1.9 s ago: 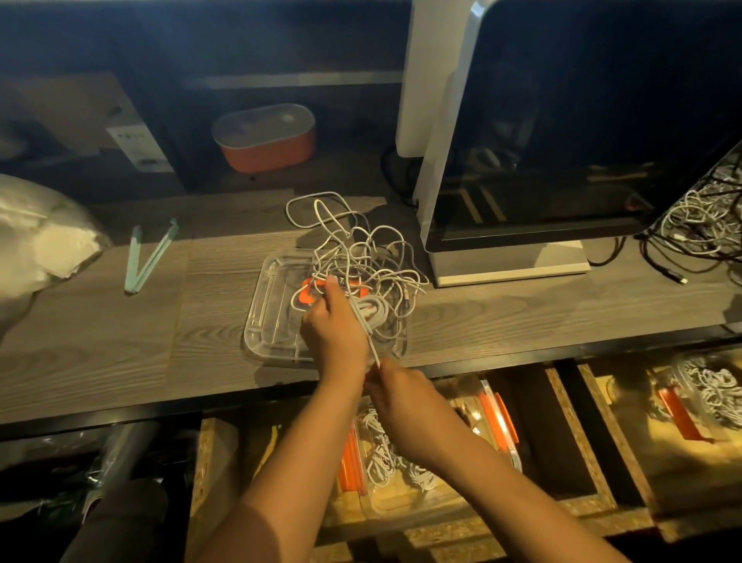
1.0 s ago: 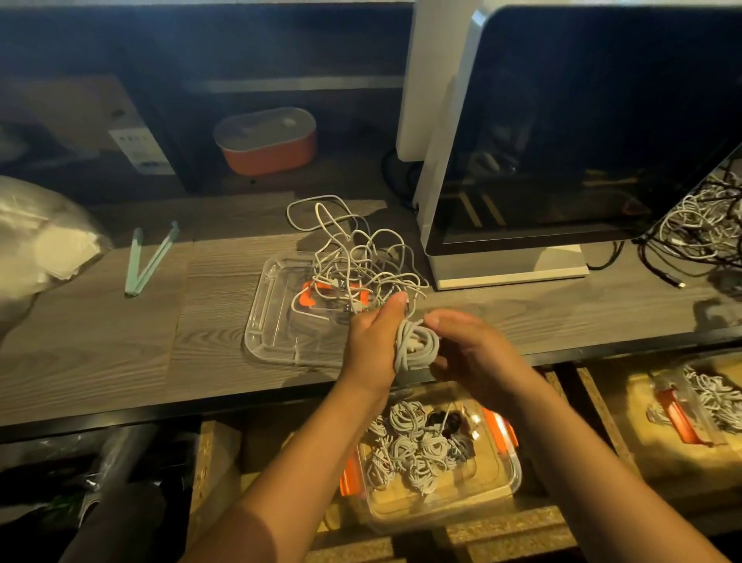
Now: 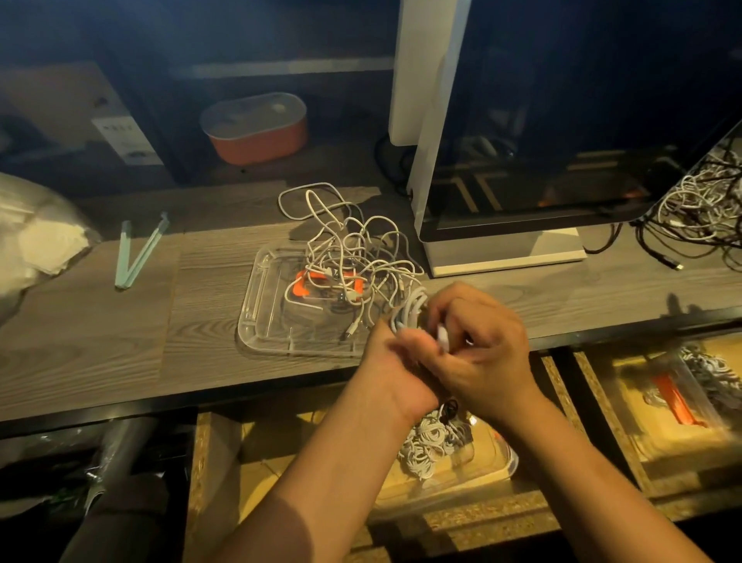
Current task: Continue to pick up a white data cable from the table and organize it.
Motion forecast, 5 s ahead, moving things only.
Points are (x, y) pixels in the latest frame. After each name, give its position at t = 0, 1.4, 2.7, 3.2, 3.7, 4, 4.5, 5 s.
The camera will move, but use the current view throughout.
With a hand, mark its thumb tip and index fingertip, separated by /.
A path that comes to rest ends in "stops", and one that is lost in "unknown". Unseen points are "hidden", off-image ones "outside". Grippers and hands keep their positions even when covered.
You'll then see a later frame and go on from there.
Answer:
coiled white data cable: (412, 313) (412, 310) (401, 315) (408, 314) (411, 319) (404, 323) (393, 334) (397, 352)
left hand: (426, 305)/(451, 317) (430, 303)/(445, 309) (359, 277)/(389, 313) (369, 270)/(396, 312) (374, 278)/(394, 318) (367, 284)/(393, 319) (369, 297)/(386, 334) (386, 310)/(407, 332)
right hand: (399, 320)/(435, 344) (443, 322)/(430, 301) (404, 332)/(395, 307) (420, 326)/(412, 312) (414, 326)/(410, 309) (405, 331)/(408, 300) (396, 348)/(389, 343) (396, 371)/(393, 368)

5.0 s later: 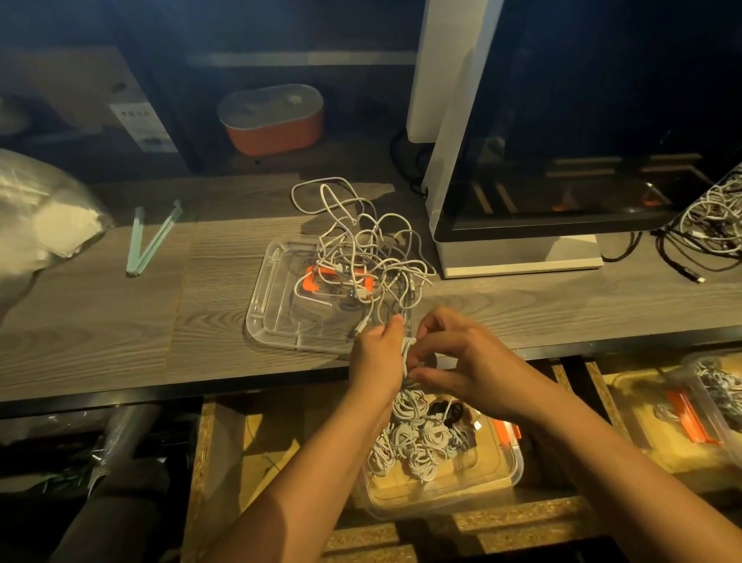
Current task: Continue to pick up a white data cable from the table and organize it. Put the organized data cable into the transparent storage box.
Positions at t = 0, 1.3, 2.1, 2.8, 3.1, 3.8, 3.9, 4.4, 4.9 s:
coiled white data cable: (408, 354) (417, 348) (427, 339) (426, 412) (419, 414) (430, 430) stops
long white data cable: hidden hidden hidden hidden hidden (392, 278) (399, 283) (421, 273) (428, 285)
left hand: (397, 309)/(417, 334) (390, 301)/(406, 343) (397, 310)/(418, 339) (414, 400)/(420, 387) (414, 399)/(419, 385) (388, 334)/(394, 294) (395, 327)/(405, 279) (425, 291)/(411, 289) (392, 264)/(404, 252)
right hand: (406, 373)/(402, 370) (427, 343)/(423, 337) (420, 359)/(432, 315) (422, 418)/(421, 401) (417, 415)/(412, 401) (412, 319)/(412, 305) (415, 309)/(414, 303) (441, 258)/(427, 271) (437, 302)/(443, 310)

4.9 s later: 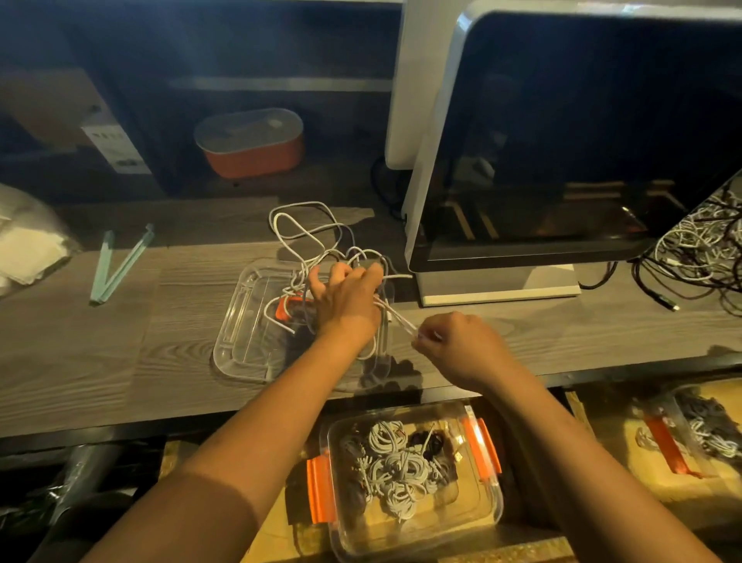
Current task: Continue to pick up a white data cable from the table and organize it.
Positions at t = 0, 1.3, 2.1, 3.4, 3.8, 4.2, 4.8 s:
long white data cable: (400, 319) (436, 321) (460, 309) (420, 349) (459, 301) (437, 354) (429, 355)
left hand: (367, 294)/(379, 282) (381, 313)/(381, 305) (374, 312)/(373, 305) (363, 279)/(361, 274) (386, 284)/(370, 290) (391, 282)/(375, 298) (387, 272)/(383, 293)
right hand: (410, 336)/(417, 344) (431, 315)/(426, 329) (446, 281)/(446, 294) (411, 359)/(416, 361) (445, 298)/(441, 310) (419, 341)/(429, 287) (398, 317)/(392, 330)

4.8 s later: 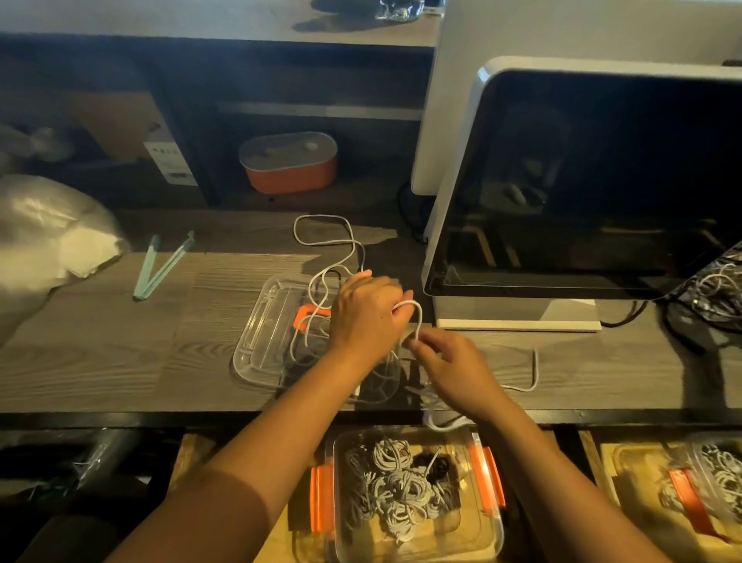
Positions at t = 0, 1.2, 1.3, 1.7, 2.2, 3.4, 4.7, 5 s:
long white data cable: (435, 377) (448, 356) (440, 362) (428, 366) (430, 384) (425, 373) (454, 359) (468, 346)
left hand: (402, 293)/(396, 313) (407, 312)/(433, 297) (415, 297)/(446, 293) (397, 295)/(422, 273) (428, 314)/(426, 315) (405, 313)/(408, 305) (450, 298)/(440, 303) (437, 357)/(417, 339)
right hand: (409, 337)/(401, 350) (428, 339)/(425, 350) (402, 354)/(405, 374) (411, 382)/(398, 370) (426, 375)/(403, 370) (429, 369)/(421, 372) (444, 358)/(439, 364) (483, 334)/(476, 340)

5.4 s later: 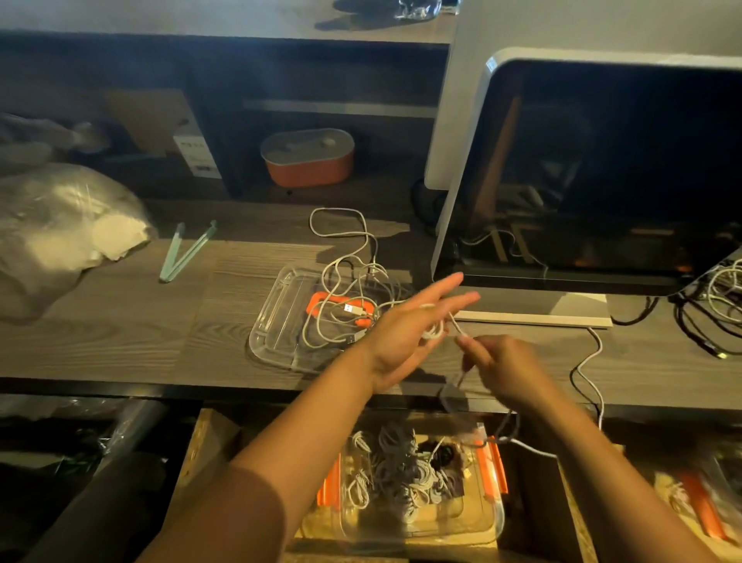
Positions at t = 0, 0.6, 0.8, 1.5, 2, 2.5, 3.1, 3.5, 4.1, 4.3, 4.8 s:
long white data cable: (446, 331) (441, 355) (427, 365) (462, 320) (424, 358) (450, 313) (436, 298) (420, 343) (451, 318) (433, 319) (428, 344)
left hand: (452, 308)/(473, 286) (421, 317)/(412, 313) (402, 303)/(400, 308) (415, 329)/(434, 321) (445, 264)/(450, 256) (434, 325)/(422, 304) (448, 263)/(476, 248) (427, 257)/(433, 252) (414, 335)/(423, 323) (448, 301)/(472, 285) (402, 278)/(418, 248)
right hand: (458, 335)/(459, 364) (445, 348)/(441, 351) (425, 362)/(421, 370) (505, 308)/(491, 294) (407, 375)/(396, 364) (466, 301)/(448, 299) (449, 339)/(436, 324) (417, 361)/(408, 368) (501, 294)/(485, 287) (483, 319)/(470, 317) (433, 352)/(427, 360)

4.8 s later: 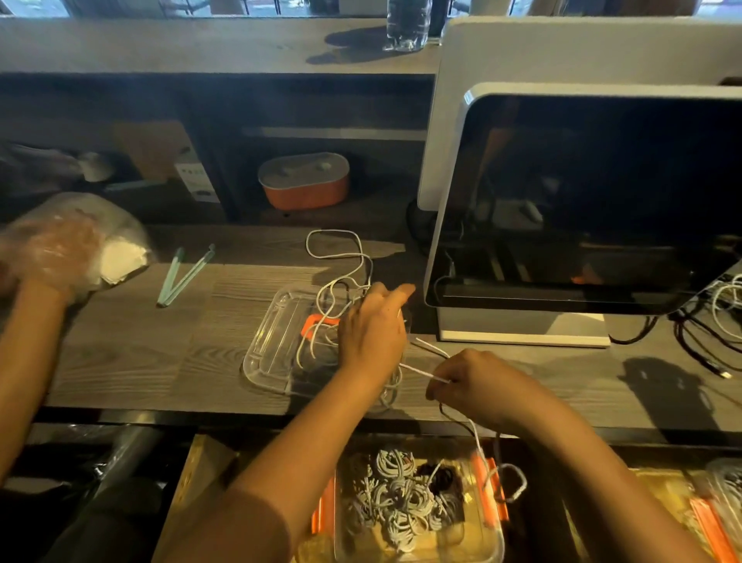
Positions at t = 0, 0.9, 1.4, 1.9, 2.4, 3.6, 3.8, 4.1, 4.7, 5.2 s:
long white data cable: (420, 369) (432, 340) (397, 312) (423, 363) (449, 342) (444, 333) (444, 344) (419, 378) (436, 366) (438, 372)
left hand: (393, 302)/(409, 271) (381, 369)/(407, 356) (397, 280)/(410, 262) (421, 313)/(404, 298) (425, 353)/(443, 342) (437, 342)/(457, 330) (460, 321)/(482, 302) (438, 301)/(457, 322) (448, 309)/(460, 351) (423, 322)/(430, 370)
right hand: (424, 378)/(419, 385) (498, 295)/(476, 308) (450, 345)/(436, 371) (446, 365)/(441, 377) (507, 324)/(503, 312) (486, 321)/(474, 327) (446, 352)/(434, 376) (403, 383)/(398, 382) (429, 365)/(422, 363) (447, 368)/(438, 377)

